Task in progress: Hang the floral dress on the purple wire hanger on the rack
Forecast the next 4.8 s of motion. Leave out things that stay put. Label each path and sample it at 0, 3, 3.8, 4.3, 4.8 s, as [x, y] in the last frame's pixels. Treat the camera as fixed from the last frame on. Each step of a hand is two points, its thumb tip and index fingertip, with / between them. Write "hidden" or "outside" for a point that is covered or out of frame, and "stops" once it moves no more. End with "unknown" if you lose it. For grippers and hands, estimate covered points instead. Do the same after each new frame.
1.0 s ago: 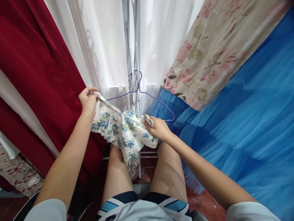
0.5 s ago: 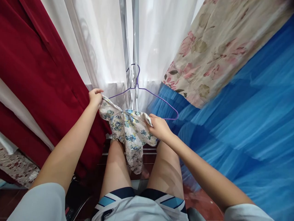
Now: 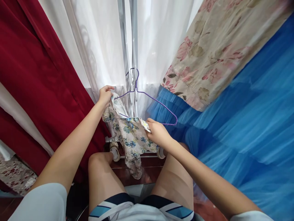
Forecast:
white and blue floral dress: [130, 136] hidden [126, 148] [126, 142] [129, 132]
purple wire hanger: [137, 103] hidden hidden [125, 97] [125, 97]
right hand: [149, 131]/[147, 132] outside/[185, 183] [149, 153]/[147, 151] [142, 155]/[148, 166] [139, 148]/[141, 158]

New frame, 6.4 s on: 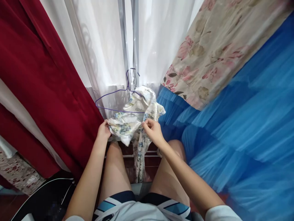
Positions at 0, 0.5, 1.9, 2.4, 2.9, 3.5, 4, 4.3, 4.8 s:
white and blue floral dress: [138, 123] [137, 152] [134, 128] [133, 125] [131, 133] [113, 133] [96, 160] [127, 143] [132, 137]
purple wire hanger: [127, 99] [127, 99] [127, 99] [127, 99] [126, 93] [91, 108] [116, 125] [143, 105] [137, 94]
right hand: [143, 124]/[146, 129] [144, 131]/[133, 142] [146, 100]/[145, 100] unknown

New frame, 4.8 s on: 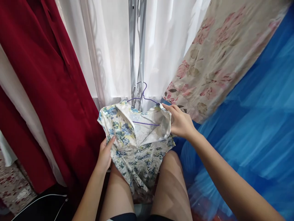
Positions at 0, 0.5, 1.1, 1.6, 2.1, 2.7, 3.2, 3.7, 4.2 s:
white and blue floral dress: [137, 147] [140, 146] [138, 143] [137, 143] [134, 144] [136, 145] [149, 140] [140, 138] [143, 138]
left hand: [116, 137]/[115, 132] [111, 131]/[110, 127] [120, 148]/[120, 144] [122, 148]/[120, 143] [116, 147]/[115, 143] [119, 150]/[117, 146] [141, 161]/[141, 159] [142, 166]/[142, 168] [138, 151]/[139, 148]
right hand: [163, 122]/[162, 104] [163, 128]/[161, 108] [142, 155]/[144, 154] [144, 155]/[145, 156] [143, 153]/[143, 159] [146, 154]/[146, 159] [141, 159]/[143, 164] [149, 132]/[148, 135] [146, 118]/[145, 121]

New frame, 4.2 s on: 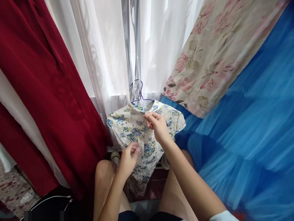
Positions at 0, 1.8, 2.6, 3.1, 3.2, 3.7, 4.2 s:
white and blue floral dress: [143, 136] [147, 175] [135, 139] [136, 145] [136, 145] [139, 147] [136, 145]
left hand: [139, 149]/[140, 146] [149, 154]/[149, 143] [107, 123]/[110, 122] [107, 135]/[103, 137] [108, 132]/[105, 136] [101, 126]/[107, 126] [97, 125]/[103, 124]
right hand: [146, 115]/[145, 118] [156, 153]/[153, 154] [156, 122]/[150, 119] [153, 125]/[154, 128] [154, 125]/[153, 127] [155, 127]/[153, 129] [152, 128]/[151, 131]

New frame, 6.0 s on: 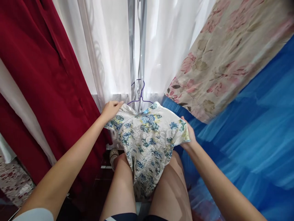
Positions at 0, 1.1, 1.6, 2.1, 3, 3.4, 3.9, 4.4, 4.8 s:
white and blue floral dress: [147, 140] hidden hidden [130, 151] [136, 143] [133, 139] [133, 136] [137, 142] [132, 131]
purple wire hanger: [141, 103] hidden hidden [134, 105] stops
right hand: [181, 115]/[170, 120] outside/[151, 212] [155, 204]/[140, 201] [143, 165]/[145, 172] [139, 171]/[143, 179] [137, 124]/[138, 130] [141, 115]/[141, 121] [139, 118]/[141, 123] [139, 131]/[142, 136]

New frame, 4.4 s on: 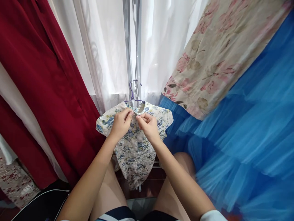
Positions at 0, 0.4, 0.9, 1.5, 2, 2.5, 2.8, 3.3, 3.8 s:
white and blue floral dress: [136, 139] [131, 129] [135, 136] [140, 145] [153, 171] [151, 148] [133, 147] [131, 132] [134, 139]
purple wire hanger: [133, 103] [133, 103] [133, 103] [133, 103] [133, 103] [133, 103] [133, 103] [133, 103] [125, 102]
left hand: [135, 114]/[137, 115] [95, 110]/[97, 112] [91, 115]/[94, 116] [132, 130]/[134, 133] [146, 157]/[150, 164] [128, 144]/[130, 147] [109, 135]/[112, 136] [96, 112]/[99, 108] [111, 100]/[108, 101]
right hand: [137, 117]/[139, 121] [138, 128]/[141, 133] [145, 139]/[148, 144] [132, 155]/[130, 145] [149, 160]/[150, 159] [165, 108]/[165, 108] [147, 112]/[145, 112] [150, 110]/[148, 112] [152, 115]/[146, 117]

